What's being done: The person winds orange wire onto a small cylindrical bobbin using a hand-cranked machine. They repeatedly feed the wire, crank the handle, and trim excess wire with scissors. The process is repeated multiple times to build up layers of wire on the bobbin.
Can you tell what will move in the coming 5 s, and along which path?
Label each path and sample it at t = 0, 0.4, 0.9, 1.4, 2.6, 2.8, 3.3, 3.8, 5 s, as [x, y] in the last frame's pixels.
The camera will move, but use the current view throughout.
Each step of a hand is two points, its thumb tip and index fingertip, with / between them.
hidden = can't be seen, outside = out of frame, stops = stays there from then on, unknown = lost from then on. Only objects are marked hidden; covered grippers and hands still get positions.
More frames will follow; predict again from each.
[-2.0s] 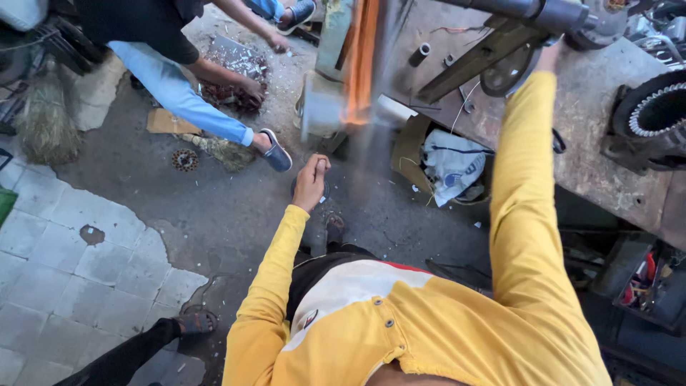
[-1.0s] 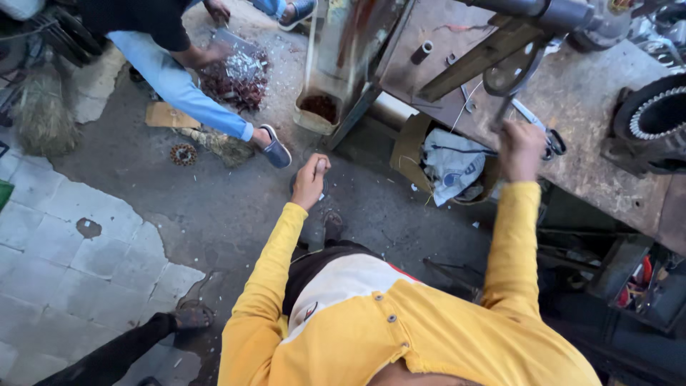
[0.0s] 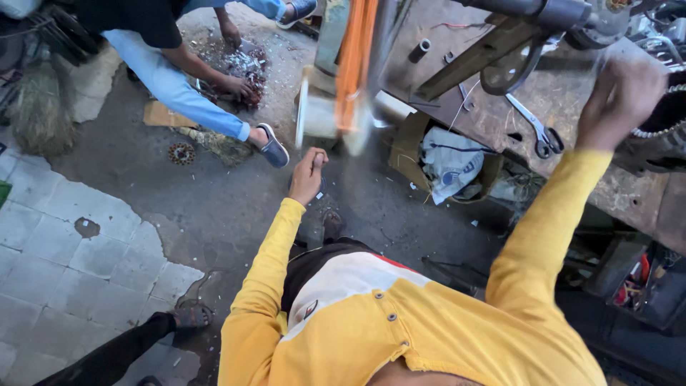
metal crank handle: [600, 62] [604, 49] [608, 33] [489, 95] [517, 107] [606, 54] [607, 39] [608, 23] hidden
white bobbin on winding arm with orange wire coil: [334, 113] [333, 85] [363, 40] hidden [346, 88] [329, 102] [349, 72] [342, 67] [365, 19]
right hand: [613, 71]/[608, 69] [495, 62]/[499, 48] [609, 51]/[608, 39] [484, 96]/[486, 82] [522, 135]/[523, 130] [606, 80]/[604, 73] [490, 82]/[492, 68] [610, 23]/[613, 6] [483, 87]/[484, 73]

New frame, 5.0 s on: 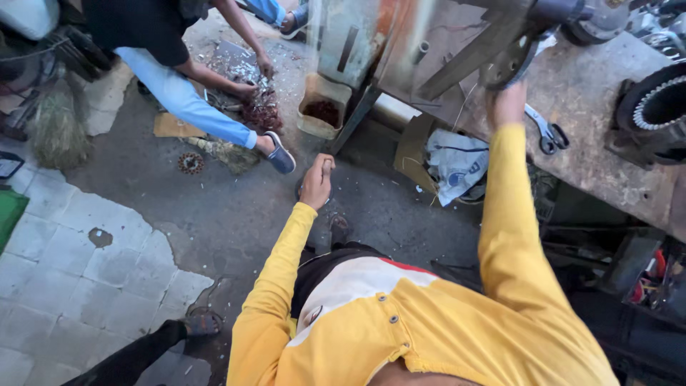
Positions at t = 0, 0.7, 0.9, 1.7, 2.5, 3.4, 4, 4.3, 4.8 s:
metal crank handle: hidden hidden [497, 106] [496, 103] [501, 110] [551, 104] [497, 110] [607, 57] [490, 115]
white bobbin on winding arm with orange wire coil: [370, 27] [366, 55] [357, 68] [344, 101] [395, 12] [352, 104] [360, 76] [357, 91] [341, 110]
right hand: [488, 91]/[489, 78] [519, 39]/[524, 27] [495, 120]/[499, 111] [494, 114]/[497, 109] [501, 126]/[505, 121] [575, 119]/[578, 116] [496, 122]/[499, 115] [615, 68]/[622, 48] [490, 119]/[495, 112]

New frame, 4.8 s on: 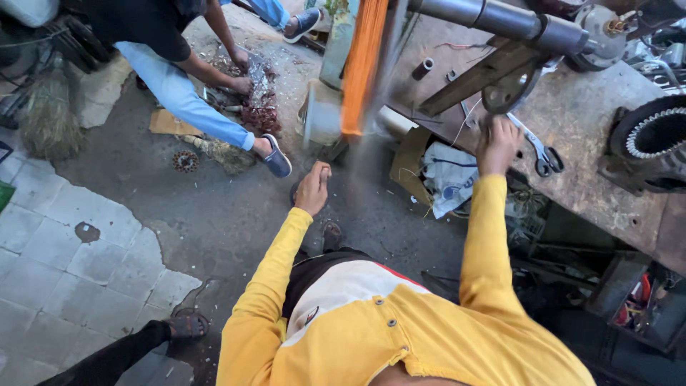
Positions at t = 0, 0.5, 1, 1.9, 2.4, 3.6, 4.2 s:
metal crank handle: [486, 121] [598, 37] [559, 70] [497, 120] [497, 127] hidden hidden
white bobbin on winding arm with orange wire coil: [338, 113] [365, 71] [347, 58] [334, 107] [332, 118] [354, 87] hidden
left hand: [326, 168]/[327, 169] [326, 165]/[328, 166] [326, 163]/[327, 164] [320, 190]/[320, 191] [321, 220]/[319, 215] [315, 216]/[317, 200] [360, 147]/[366, 142]
right hand: [486, 125]/[491, 118] [599, 44]/[612, 18] [501, 98]/[506, 87] [505, 140]/[504, 128] [349, 167]/[359, 132] [358, 149]/[351, 142] [343, 173]/[341, 161]

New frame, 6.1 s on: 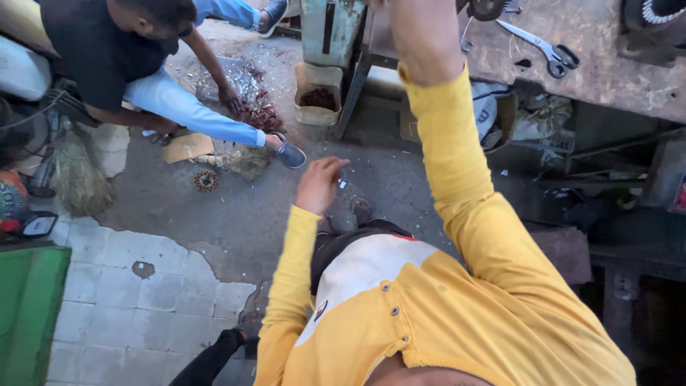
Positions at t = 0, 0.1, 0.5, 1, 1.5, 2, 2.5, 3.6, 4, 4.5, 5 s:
white bobbin on winding arm with orange wire coil: hidden hidden [347, 63] [298, 103] [329, 112] [338, 111] [332, 116] [325, 128] stops
white tying string: [465, 32] [465, 32] [465, 32] [465, 32] [465, 32] [477, 65] [395, 35] [304, 77] [297, 77] [284, 82] [293, 75]
left hand: [338, 171]/[346, 156] [331, 154]/[335, 130] [317, 2]/[328, 14] [300, 65]/[301, 54] [325, 95]/[321, 75] [337, 103]/[329, 90] [338, 103]/[332, 84] [321, 103]/[315, 80] [321, 102]/[311, 78] [324, 91]/[323, 76] [320, 95]/[318, 75]

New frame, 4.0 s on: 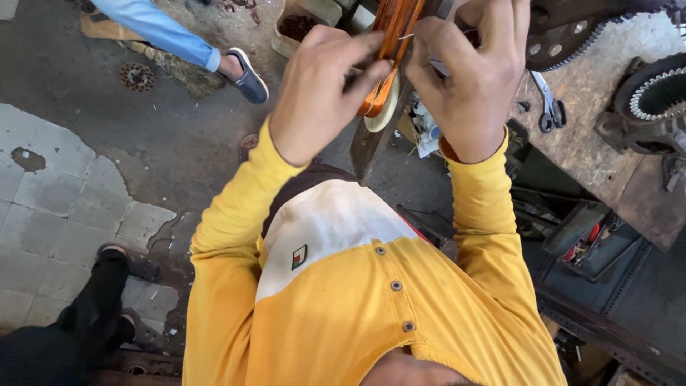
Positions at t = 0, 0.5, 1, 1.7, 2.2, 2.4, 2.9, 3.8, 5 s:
black-handled scissors: [548, 102] [548, 102] [548, 102] [548, 102] [548, 102] [548, 102] [548, 102] [548, 102] [539, 117]
white bobbin on winding arm with orange wire coil: [372, 96] [355, 94] [373, 98] [364, 99] [357, 99] [364, 96] [371, 101] [347, 88] [358, 93]
white tying string: [406, 36] [412, 46] [448, 48] [430, 51] [431, 50] [433, 43] [458, 53] [443, 49] [525, 62]
left hand: [380, 64]/[382, 30] [379, 48]/[387, 30] [389, 58]/[403, 35] [380, 54]/[375, 44] [353, 53]/[354, 34] [348, 56]/[363, 25] [387, 58]/[389, 46] [323, 24]/[317, 9] [360, 62]/[366, 44]
right hand: [431, 46]/[429, 33] [417, 58]/[416, 44] [413, 64]/[424, 52] [398, 58]/[407, 46] [396, 62]/[402, 46] [392, 57]/[398, 40] [392, 78]/[401, 61] [394, 59]/[398, 43] [541, 123]/[565, 108]

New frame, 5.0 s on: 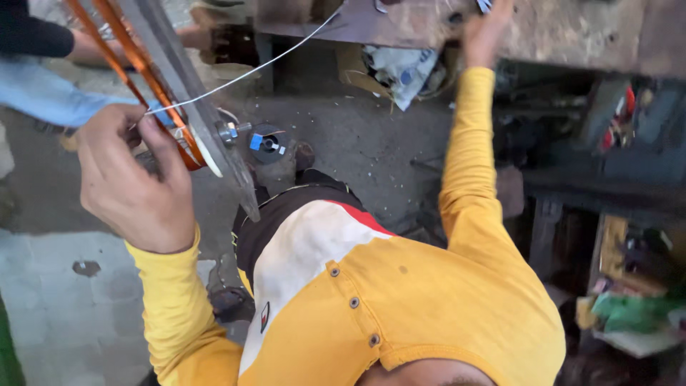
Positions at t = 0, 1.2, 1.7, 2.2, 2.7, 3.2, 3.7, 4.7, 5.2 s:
black-handled scissors: [485, 5] [263, 249] [150, 222] [112, 209] [134, 220] [349, 236] [509, 62] [373, 41] [373, 41]
white bobbin on winding arm with orange wire coil: [191, 145] [153, 163] [151, 179] [180, 180] [188, 170] [125, 181] [125, 181] [125, 181] [85, 128]
white tying string: [247, 75] [200, 105] [206, 119] [220, 121] [216, 121] [261, 92] [264, 83] [269, 64] [269, 64]
left hand: [148, 130]/[134, 114] [101, 150]/[77, 146] [106, 156]/[82, 160] [130, 159]/[108, 167] [136, 160]/[113, 164] [233, 177]/[222, 168] [489, 112]/[504, 91] [134, 162]/[84, 137] [150, 192]/[142, 171]
right hand: [479, 18]/outside [292, 291]/[298, 275] [220, 292]/[215, 269] [188, 270]/[191, 248] [186, 269]/[190, 244] [372, 270]/[337, 225] [463, 121]/[478, 98] [270, 127]/[265, 102] [183, 163]/[177, 114]

